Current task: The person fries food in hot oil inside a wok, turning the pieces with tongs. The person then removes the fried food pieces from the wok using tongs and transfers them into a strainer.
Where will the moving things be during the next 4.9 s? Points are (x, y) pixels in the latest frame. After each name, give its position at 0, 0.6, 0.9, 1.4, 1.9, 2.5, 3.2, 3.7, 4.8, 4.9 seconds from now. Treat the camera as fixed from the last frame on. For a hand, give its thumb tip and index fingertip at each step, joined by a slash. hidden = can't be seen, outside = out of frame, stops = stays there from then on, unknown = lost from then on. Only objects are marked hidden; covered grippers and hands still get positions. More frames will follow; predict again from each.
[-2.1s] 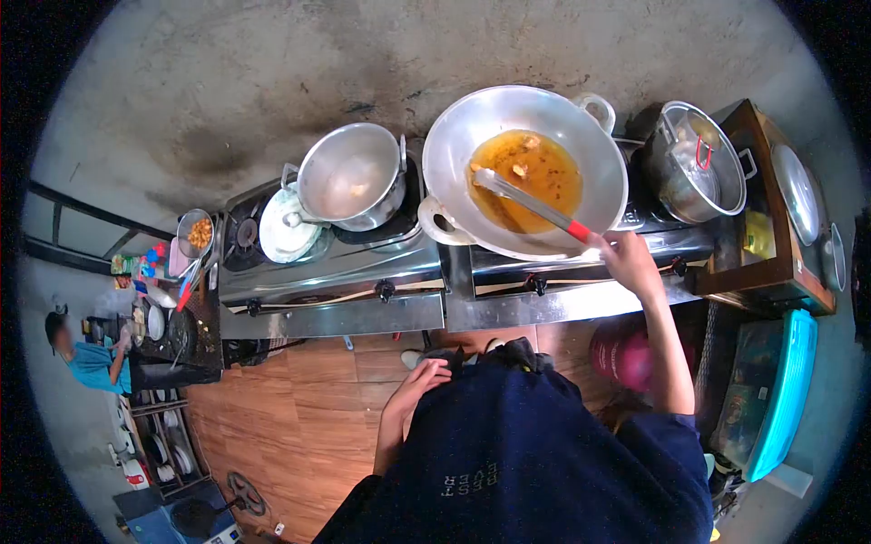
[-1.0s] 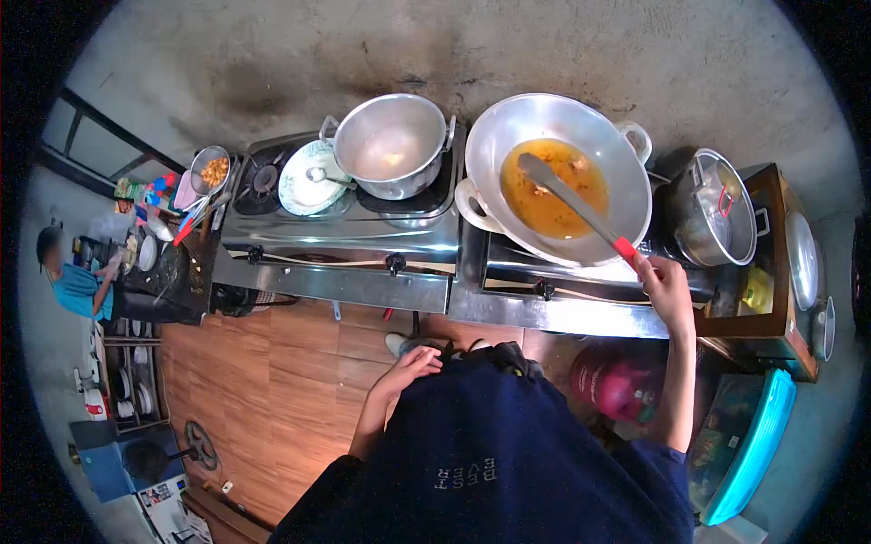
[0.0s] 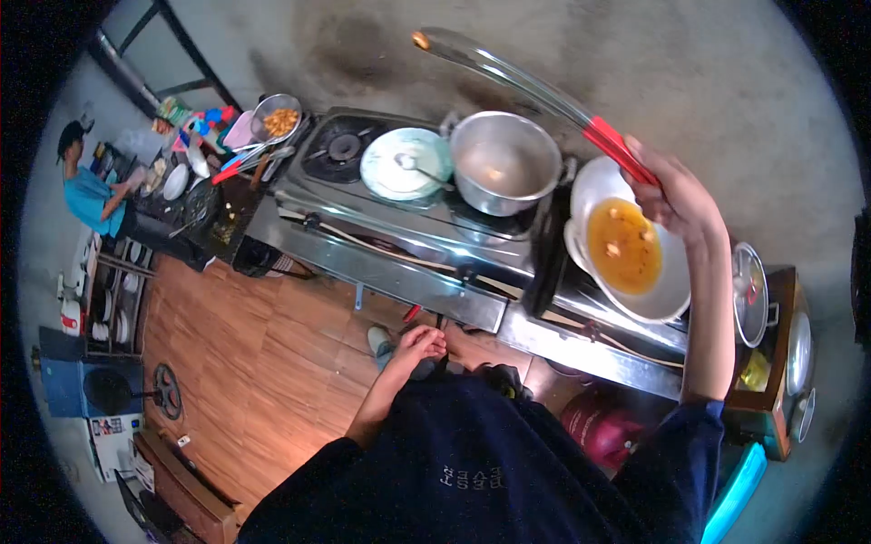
metal tongs with red handles: (547, 98) (256, 112) (256, 111) (310, 77) (673, 283) (666, 288) (671, 312) stops
golden fried food piece: (421, 39) (245, 114) hidden hidden hidden hidden hidden hidden hidden hidden
golden fried food piece: (612, 250) (612, 250) (612, 250) (612, 250) (612, 250) (612, 250) (638, 266) (644, 267) (629, 269) (629, 269)
left hand: (434, 331)/(441, 336) (257, 304)/(268, 308) (254, 298)/(266, 302) (309, 284)/(319, 294) (440, 314)/(445, 324) (476, 331)/(478, 340) (491, 328)/(492, 337) stops
right hand: (630, 141)/(631, 178) (268, 109)/(290, 112) (261, 112)/(286, 110) (340, 82)/(346, 118) (691, 331)/(692, 349) (685, 324)/(688, 335) (694, 352)/(696, 363) (695, 352)/(702, 361) (706, 353)/(705, 360) (703, 351)/(703, 357)

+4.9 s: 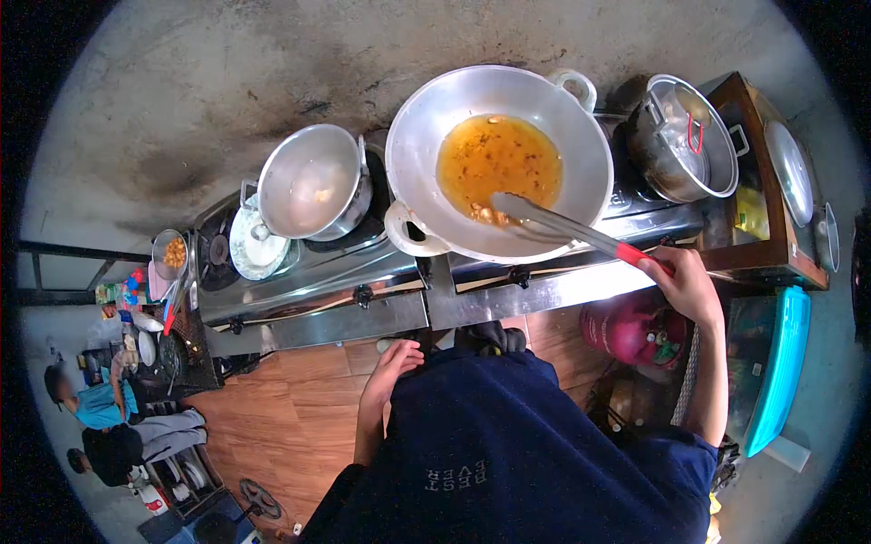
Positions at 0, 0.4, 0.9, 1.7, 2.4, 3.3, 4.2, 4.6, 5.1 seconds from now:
metal tongs with red handles: (580, 233) (553, 234) (540, 237) (541, 236) (570, 201) (546, 169) (545, 197) (554, 207) (560, 201)
golden fried food piece: (489, 214) (473, 196) (473, 200) (491, 179) (485, 162) (455, 139) (452, 166) (466, 172) (471, 162)
left hand: (406, 344)/(418, 346) (403, 342)/(415, 345) (403, 339)/(415, 342) (406, 340)/(418, 342) (409, 339)/(420, 341) (403, 340)/(415, 342) outside outside (486, 471)/(492, 445)
right hand: (644, 263)/(653, 264) (617, 259)/(626, 254) (602, 273)/(621, 276) (601, 264)/(614, 270) (629, 229)/(640, 256) (616, 194)/(624, 225) (625, 233)/(634, 264) (632, 252)/(634, 276) (640, 260)/(642, 284)

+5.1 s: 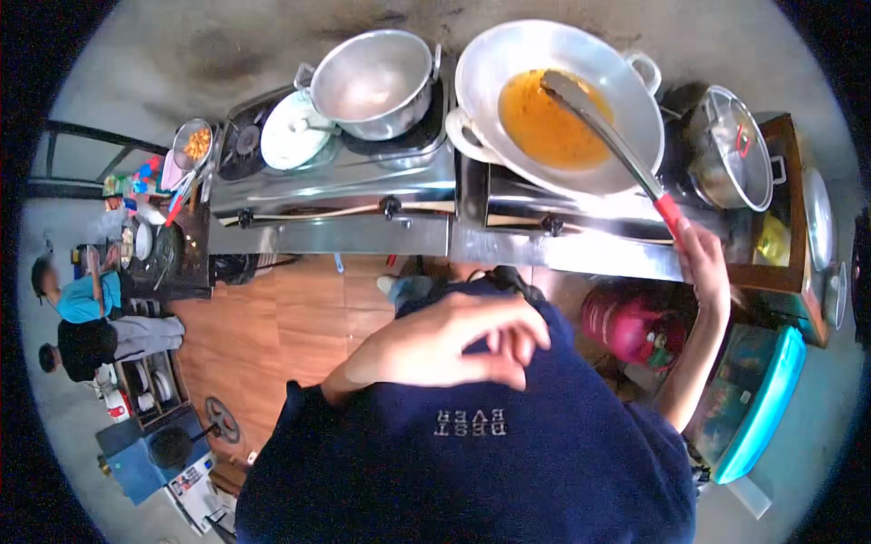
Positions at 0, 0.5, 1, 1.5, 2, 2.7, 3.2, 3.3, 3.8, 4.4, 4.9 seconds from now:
metal tongs with red handles: (619, 147) (619, 154) (622, 155) (609, 144) (242, 61) (166, 156) (154, 148) (143, 157) (584, 123) (614, 142) (608, 136)
golden fried food piece: (546, 87) (545, 86) (412, 52) (285, 50) (199, 67) hidden hidden hidden hidden hidden hidden
left hand: (519, 382)/(532, 349) (438, 286)/(439, 287) (447, 282)/(448, 282) (418, 283)/(422, 284) (316, 289)/(323, 289) (219, 309)/(230, 312) (222, 291)/(231, 293) (230, 283)/(240, 285) (327, 258)/(338, 262) (385, 274)/(393, 278) (389, 269)/(398, 272)
right hand: (683, 221)/(679, 247) (677, 220)/(671, 248) (674, 220)/(672, 249) (674, 204)/(672, 235) (289, 40)/(318, 65) (172, 157)/(185, 148) (163, 144)/(182, 138) (156, 155)/(178, 151) (616, 197)/(636, 227) (641, 190)/(654, 204) (662, 193)/(661, 227)

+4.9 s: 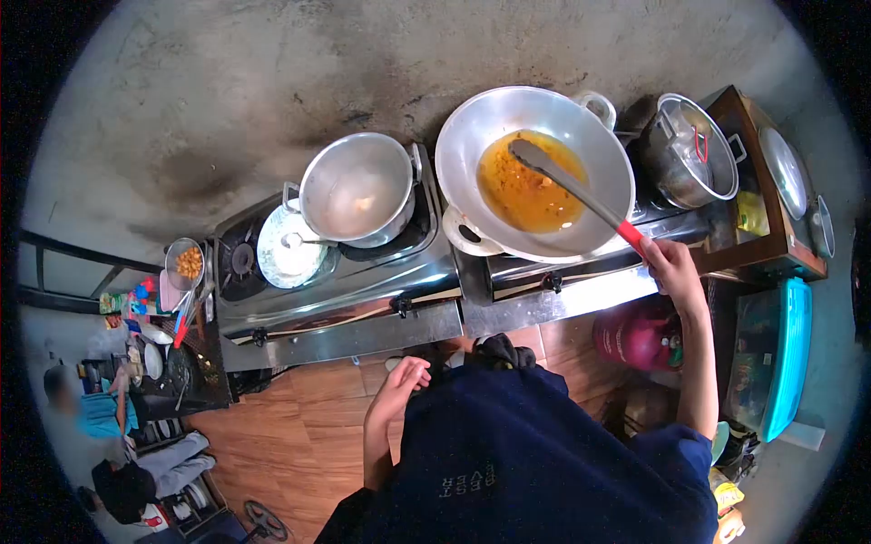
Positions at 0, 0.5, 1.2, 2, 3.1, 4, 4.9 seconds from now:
metal tongs with red handles: (588, 199) (622, 222) (616, 209) (564, 167) (579, 207) (214, 261) (151, 272)
small fried food piece: (570, 194) (570, 194) (559, 193) hidden hidden (159, 296) hidden
left hand: (421, 367)/(428, 367) (433, 370)/(440, 371) (435, 378)/(441, 378) (428, 388)/(434, 388) (433, 390)/(440, 389) (351, 415)/(360, 413) (262, 438)/(273, 437)
right hand: (646, 237)/(651, 265) (672, 251)/(677, 280) (674, 239)/(680, 269) (635, 230)/(648, 245) (640, 263)/(649, 277) (244, 245)/(277, 259) (157, 268)/(172, 257)

